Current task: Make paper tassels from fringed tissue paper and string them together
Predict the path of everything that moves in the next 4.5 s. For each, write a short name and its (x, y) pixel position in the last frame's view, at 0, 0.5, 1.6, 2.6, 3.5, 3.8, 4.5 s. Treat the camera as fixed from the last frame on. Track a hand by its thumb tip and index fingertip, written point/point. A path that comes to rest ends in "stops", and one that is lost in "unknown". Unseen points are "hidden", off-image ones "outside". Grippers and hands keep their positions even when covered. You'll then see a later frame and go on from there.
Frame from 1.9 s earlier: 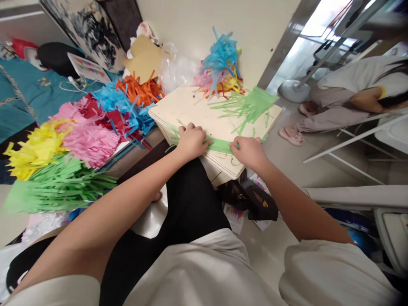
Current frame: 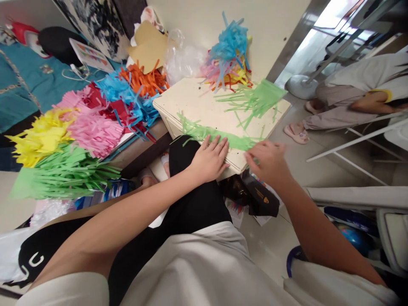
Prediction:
light green fringed tissue paper: (228, 139) (227, 138) (229, 138) (233, 140) (229, 138) (231, 144) (230, 148)
left hand: (229, 163)/(230, 144) (218, 149)/(226, 141) (217, 138)/(223, 134) (230, 158)/(228, 137) (226, 160)/(232, 145) (219, 157)/(225, 143) (221, 144)/(216, 149)
right hand: (247, 155)/(247, 161) (231, 155)/(226, 143) (227, 159)/(226, 143) (231, 160)/(238, 142) (230, 161)/(232, 144) (233, 163)/(233, 153) (240, 149)/(239, 155)

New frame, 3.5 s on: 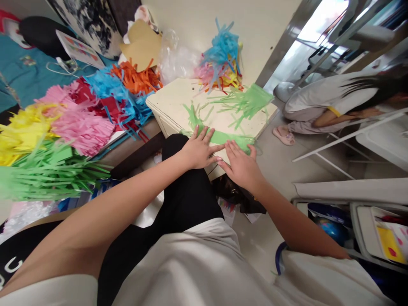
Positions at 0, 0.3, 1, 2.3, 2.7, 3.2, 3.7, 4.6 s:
light green fringed tissue paper: (221, 138) (223, 143) (222, 147) (224, 144) (223, 142) (221, 144) (218, 149) (218, 147)
left hand: (218, 159)/(224, 145) (211, 155)/(217, 143) (214, 143)/(208, 149) (226, 164)/(227, 148) (220, 165)/(221, 142) (213, 158)/(215, 143) (209, 147)/(209, 152) (208, 141)/(206, 146)
right hand: (222, 159)/(224, 143) (225, 161)/(225, 152) (231, 148)/(231, 154) (233, 144)/(233, 147) (226, 154)/(224, 140) (226, 156)/(224, 146) (223, 155)/(222, 154) (228, 148)/(233, 154)

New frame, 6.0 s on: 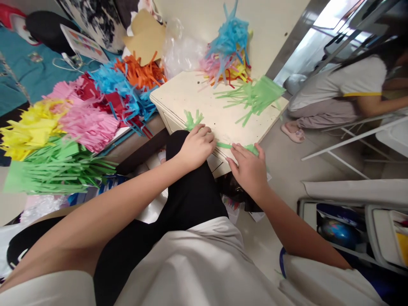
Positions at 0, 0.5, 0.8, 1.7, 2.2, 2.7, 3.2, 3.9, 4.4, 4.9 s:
light green fringed tissue paper: (224, 145) (222, 144) (223, 144) (222, 144) (219, 142) (223, 148) (210, 153) (79, 151) (110, 161) (100, 159)
left hand: (212, 143)/(210, 149) (211, 139)/(210, 145) (211, 139)/(211, 145) (211, 139)/(211, 140) (212, 141)/(218, 146) (212, 148)/(215, 151) (195, 153)/(195, 160) (42, 142)/(73, 137) (96, 179)/(109, 172) (64, 149)/(88, 144)
right hand: (230, 155)/(226, 151) (234, 147)/(231, 150) (235, 147)/(231, 150) (233, 141)/(234, 146) (221, 154)/(218, 141) (229, 157)/(228, 153) (228, 150)/(224, 157) (40, 129)/(75, 128) (114, 157)/(125, 152) (81, 150)/(103, 145)

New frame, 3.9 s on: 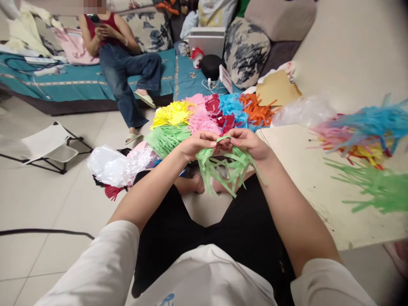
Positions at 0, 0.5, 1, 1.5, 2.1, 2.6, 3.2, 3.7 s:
light green fringed tissue paper: (223, 157) (217, 166) (221, 165) (216, 162) (217, 160) (213, 163) (221, 162) (222, 163)
left hand: (218, 145)/(220, 144) (205, 174)/(213, 174) (220, 152)/(218, 150) (223, 148)/(215, 148) (224, 149)/(215, 149) (223, 153)/(219, 153) (226, 153)/(222, 151) (230, 148)/(224, 153)
right hand: (229, 140)/(227, 141) (220, 165)/(225, 165) (221, 156)/(223, 155) (216, 148)/(220, 147) (213, 149)/(218, 145) (217, 148)/(220, 148) (223, 144)/(228, 145) (220, 145)/(228, 145)

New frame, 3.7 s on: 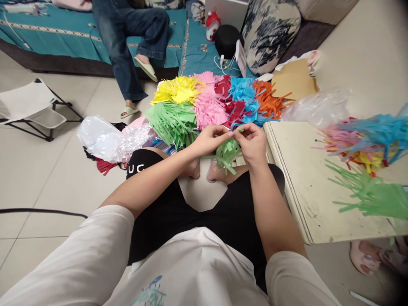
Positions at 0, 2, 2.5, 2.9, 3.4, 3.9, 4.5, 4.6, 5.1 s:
light green fringed tissue paper: (228, 151) (221, 160) (218, 161) (218, 162) (223, 150) (222, 150) (221, 147) (221, 148) (225, 143)
left hand: (241, 136)/(231, 140) (237, 151)/(226, 155) (227, 151)/(221, 156) (229, 147)/(224, 153) (225, 135)/(225, 140) (225, 135)/(224, 139) (222, 133)/(223, 137) (222, 135)/(223, 137) (227, 134)/(224, 136)
right hand: (231, 131)/(237, 132) (330, 117)/(327, 116) (317, 119)/(314, 117) (358, 103)/(351, 97) (238, 114)/(239, 117) (231, 121)/(235, 124) (225, 126)/(225, 125) (228, 123)/(230, 126) (230, 120)/(233, 127)

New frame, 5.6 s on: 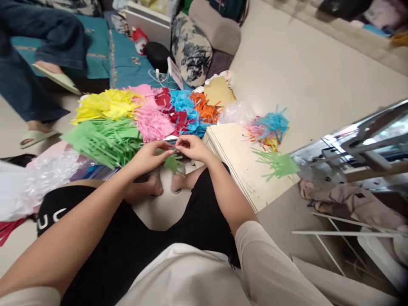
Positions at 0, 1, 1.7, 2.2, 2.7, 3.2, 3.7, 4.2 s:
light green fringed tissue paper: (173, 162) (255, 136) stops
light green fringed tissue paper: (280, 164) (277, 167) (272, 163) (241, 195) (243, 209) (257, 183) (254, 171) (260, 177)
left hand: (174, 151)/(171, 151) (177, 155)/(173, 158) (215, 168)/(210, 158) (244, 191)/(233, 185) (264, 206)/(256, 197) (247, 180)/(242, 177) (233, 159)/(235, 161) (248, 184)/(264, 182)
right hand: (175, 150)/(178, 150) (291, 162)/(297, 163) (265, 177)/(273, 163) (270, 197)/(262, 199) (255, 198)/(249, 193) (265, 189)/(262, 183) (266, 188)/(256, 180) (262, 194)/(253, 194)

